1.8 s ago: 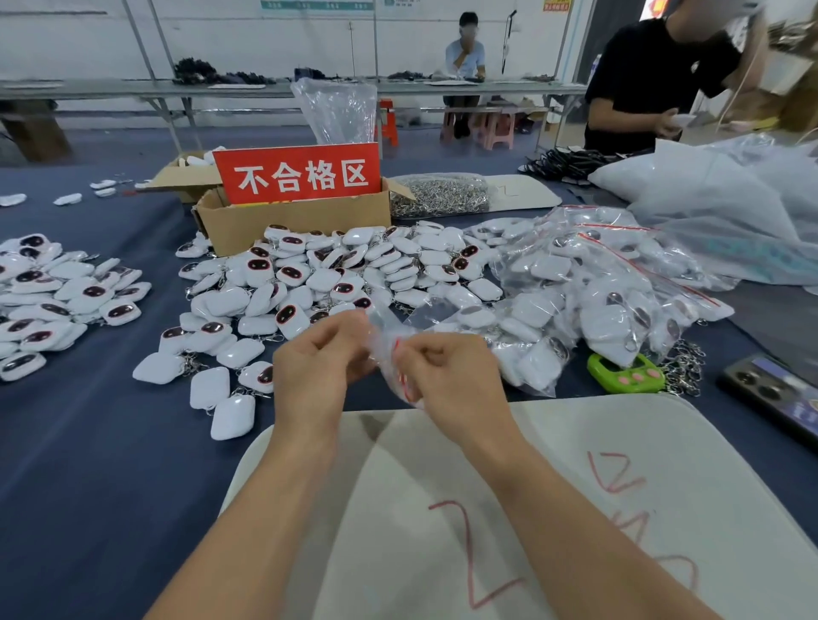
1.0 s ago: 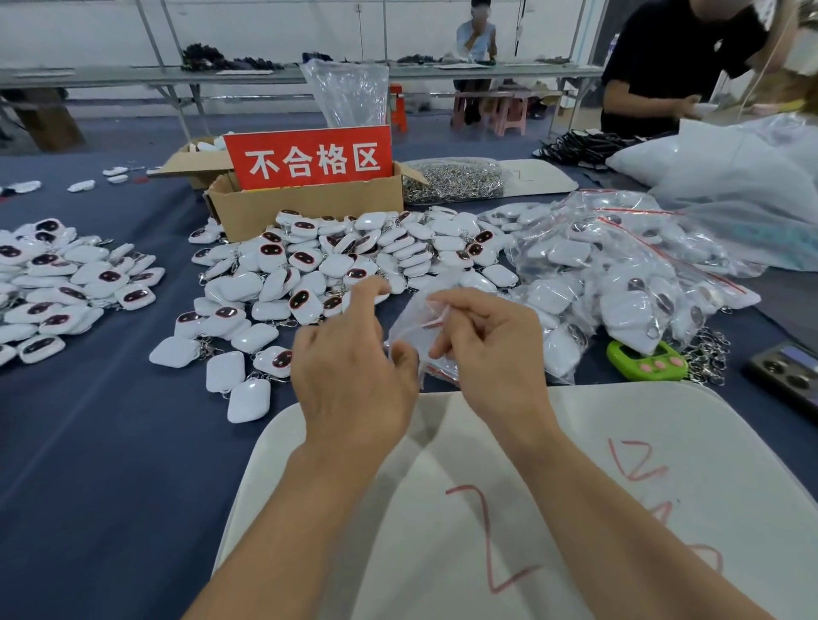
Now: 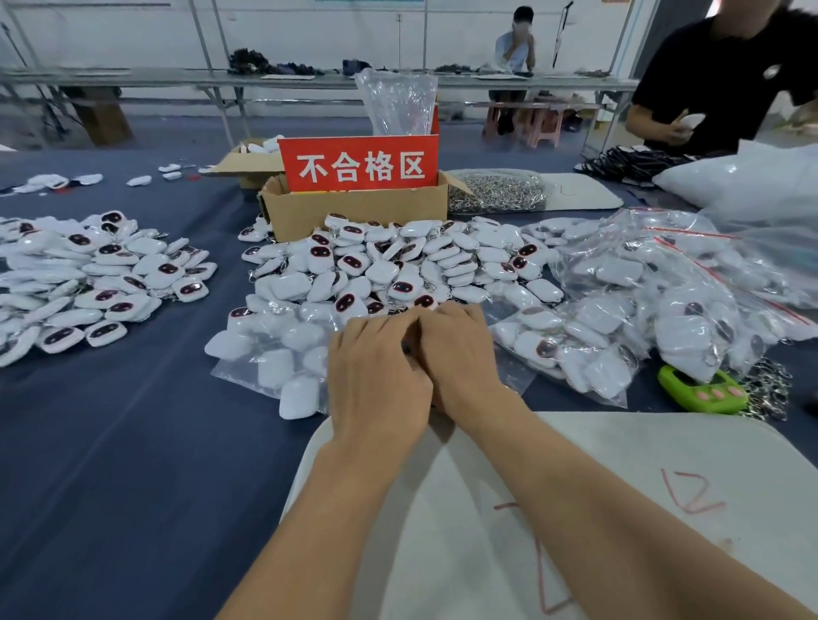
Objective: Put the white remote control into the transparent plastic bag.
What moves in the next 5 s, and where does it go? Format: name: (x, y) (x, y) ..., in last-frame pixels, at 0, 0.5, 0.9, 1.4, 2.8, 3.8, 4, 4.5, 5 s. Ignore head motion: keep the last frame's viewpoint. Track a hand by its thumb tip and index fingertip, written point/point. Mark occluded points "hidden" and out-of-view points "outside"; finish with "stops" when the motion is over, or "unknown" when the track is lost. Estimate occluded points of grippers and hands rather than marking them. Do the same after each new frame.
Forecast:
left hand: (397, 358)/(415, 311) (464, 359)/(472, 344) (468, 373)/(482, 355) (472, 369)/(482, 347) (484, 361)/(497, 339) (458, 334)/(464, 327) (462, 341)/(466, 326) (473, 348)/(478, 322) (472, 355)/(475, 328)
right hand: (413, 335)/(412, 334) (486, 373)/(480, 349) (487, 365)/(479, 353) (477, 366)/(470, 355) (494, 357)/(483, 334) (484, 341)/(470, 357) (482, 347)/(471, 338) (492, 353)/(482, 336) (483, 353)/(479, 368)

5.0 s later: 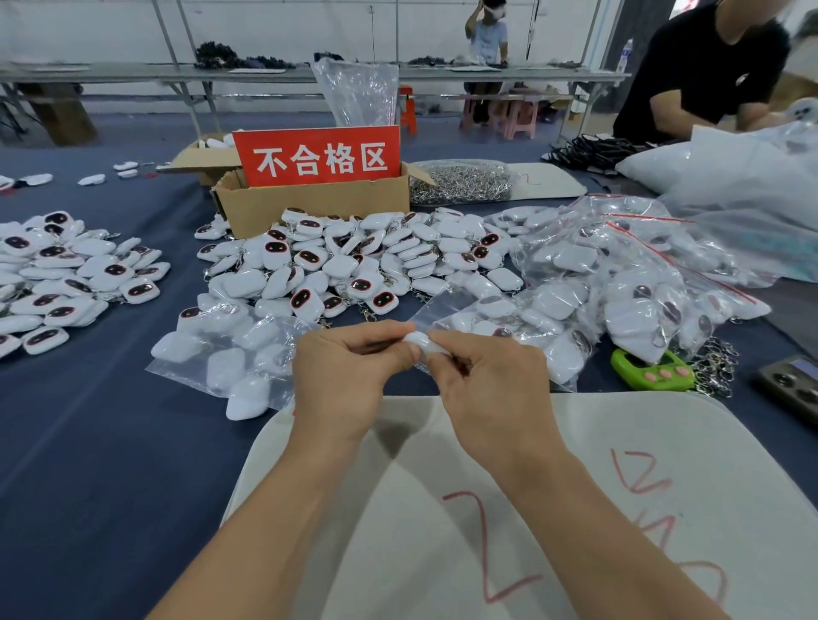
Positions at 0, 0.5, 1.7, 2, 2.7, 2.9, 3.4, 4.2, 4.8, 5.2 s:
clear zip bag with red strip: (230, 354) (210, 351) (360, 293) (411, 313) (411, 335) (364, 314) (234, 367) (251, 363) (270, 356) (270, 356)
white keychain remote: (426, 344) (408, 350) (409, 341) (420, 354) (410, 360) (370, 316) (329, 332) (271, 355) (283, 358) (283, 358)
white keychain remote: hidden hidden hidden hidden hidden hidden hidden (396, 370) (446, 344) (426, 350)
left hand: (421, 345)/(417, 317) (308, 369)/(293, 301) (383, 320)/(401, 305) (407, 338)/(434, 332) (391, 345)/(425, 312) (329, 313)/(334, 286) (335, 341)/(356, 323) (342, 362)/(357, 331) (422, 362)/(421, 339) (409, 342)/(417, 325)
right hand: (429, 342)/(428, 358) (424, 362)/(406, 357) (419, 349)/(409, 343) (428, 343)/(444, 331) (418, 355)/(429, 325) (444, 317)/(444, 328) (368, 321)/(372, 288) (408, 380)/(387, 352) (454, 338)/(466, 320) (425, 359)/(413, 347)

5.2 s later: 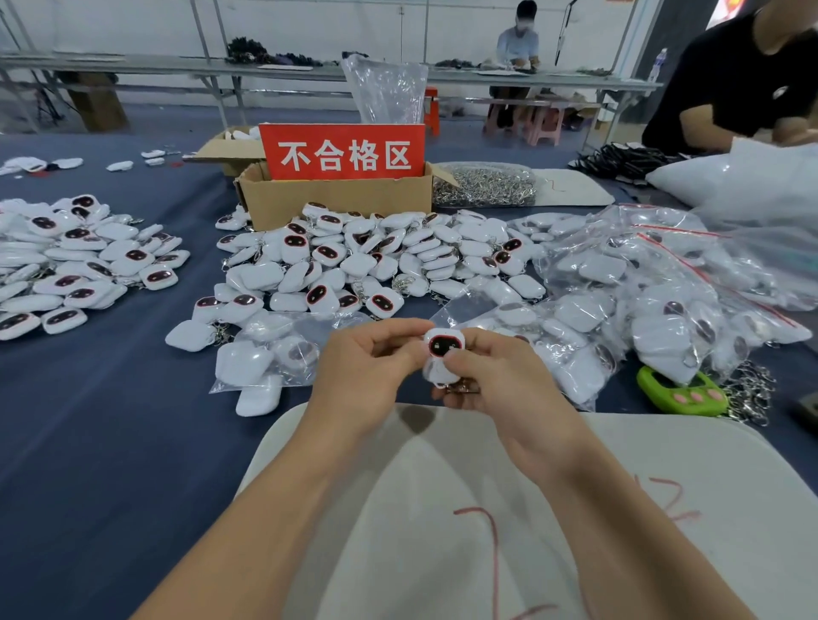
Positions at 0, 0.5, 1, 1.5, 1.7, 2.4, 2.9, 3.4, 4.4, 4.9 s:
white keychain remote: (444, 355) (443, 360) (433, 357) (439, 356) (441, 358) (441, 350) (443, 340) (445, 341) (449, 337) (434, 331)
left hand: (426, 346)/(436, 328) (434, 355)/(453, 339) (441, 346)/(442, 330) (435, 355)/(446, 339) (436, 355)/(448, 341) (436, 341)/(444, 329) (439, 344)/(441, 333) (457, 372)/(454, 325) (450, 339)/(465, 319) (400, 313)/(421, 352)
right hand: (441, 364)/(429, 351) (444, 363)/(435, 361) (431, 377)/(422, 359) (430, 385)/(426, 362) (436, 387)/(427, 362) (453, 365)/(428, 353) (462, 363)/(446, 334) (485, 342)/(455, 335) (456, 354)/(449, 345) (446, 347)/(436, 339)

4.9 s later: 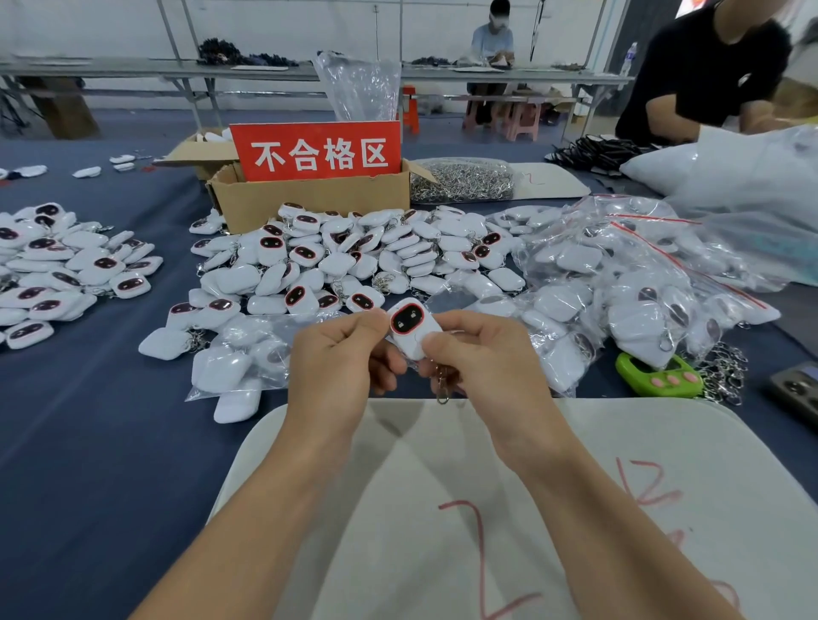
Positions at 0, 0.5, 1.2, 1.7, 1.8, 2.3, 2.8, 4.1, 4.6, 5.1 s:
clear zip bag with red strip: (256, 355) (256, 355) (363, 320) (313, 310) (275, 294) (269, 347) (261, 347) (262, 355) stops
white keychain remote: (413, 327) (420, 329) (417, 342) (315, 352) (293, 335) hidden hidden hidden hidden hidden
white keychain remote: (364, 300) (364, 300) (364, 300) (364, 300) (364, 300) hidden hidden (415, 346) (420, 358) (418, 359)
left hand: (378, 310)/(401, 349) (384, 313)/(388, 336) (386, 330)/(394, 327) (264, 280)/(286, 257) (213, 261)/(231, 233) (339, 329)/(361, 314) (342, 340)/(344, 319) (398, 325)/(407, 323) (416, 338)/(425, 332) (413, 344)/(426, 338)
right hand: (426, 343)/(415, 335) (442, 337)/(405, 331) (421, 322)/(419, 343) (432, 327)/(425, 312) (426, 347)/(414, 339) (351, 335)/(350, 281) (380, 355)/(370, 336) (424, 341)/(416, 338) (427, 352)/(417, 350) (427, 352)/(415, 346)

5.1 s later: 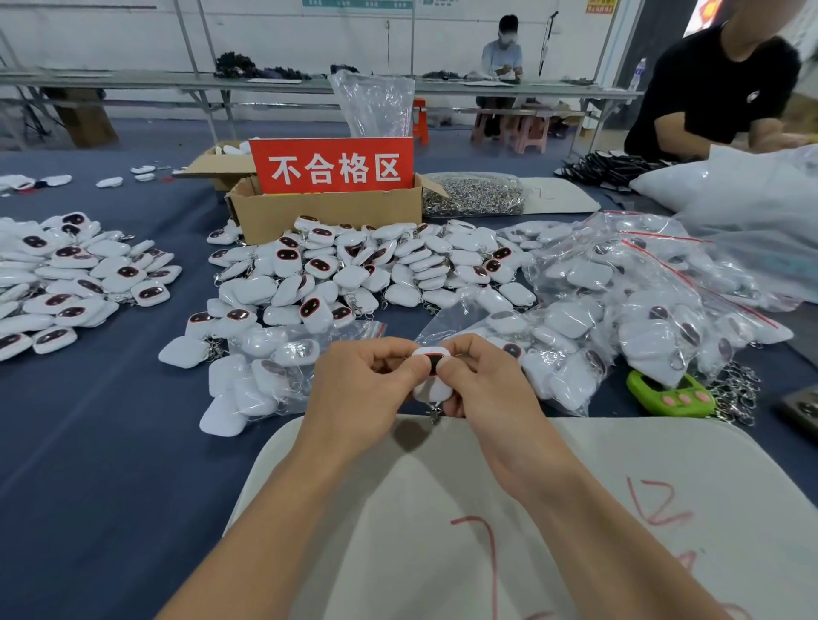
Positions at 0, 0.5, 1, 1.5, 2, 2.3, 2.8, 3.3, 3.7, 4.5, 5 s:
clear zip bag with red strip: (284, 367) (284, 367) (284, 367) (284, 367) (284, 367) (284, 367) (291, 360) (362, 343) (424, 361) (301, 363) (292, 368)
white keychain remote: (432, 373) (430, 366) (439, 362) (445, 353) (432, 346) (432, 352) (418, 385) (435, 362) hidden hidden hidden
white keychain remote: (441, 298) (441, 298) (441, 298) (441, 298) (441, 298) (441, 298) (441, 298) (441, 298) (441, 298) (441, 298) (424, 313)
left hand: (426, 358)/(440, 352) (422, 351)/(438, 344) (432, 353)/(444, 341) (437, 363)/(446, 321) (411, 321)/(431, 338) (408, 326)/(428, 345) (380, 354)/(367, 366) (434, 351)/(452, 330) (420, 337)/(445, 318) (389, 365)/(387, 356) (386, 366)/(389, 343)
right hand: (440, 366)/(428, 360) (422, 383)/(425, 359) (424, 382)/(429, 355) (456, 356)/(445, 343) (440, 336)/(424, 359) (445, 330)/(429, 367) (422, 369)/(420, 372) (432, 370)/(409, 346) (428, 355)/(412, 368) (427, 373)/(421, 333) (401, 322)/(427, 300)

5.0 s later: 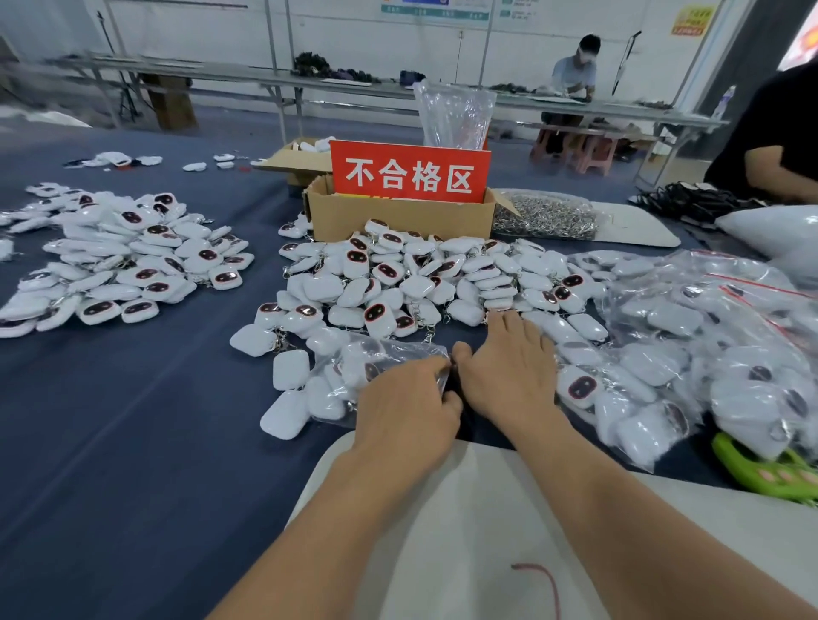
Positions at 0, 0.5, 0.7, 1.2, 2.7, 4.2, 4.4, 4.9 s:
white keychain remote: (492, 336) (471, 350) (462, 356) (526, 398) (506, 406) (535, 389) (534, 388) (521, 386)
left hand: (448, 385)/(451, 362) (446, 386)/(454, 358) (447, 390)/(447, 378) (511, 399)/(518, 352) (494, 393)/(521, 382) (519, 398)/(543, 363) (521, 395)/(549, 370) (527, 391)/(538, 374)
right hand: (464, 340)/(491, 320) (485, 360)/(478, 335) (477, 363)/(454, 343) (523, 385)/(536, 390) (506, 401)/(484, 396) (528, 400)/(533, 371) (528, 399)/(528, 372) (536, 371)/(514, 389)

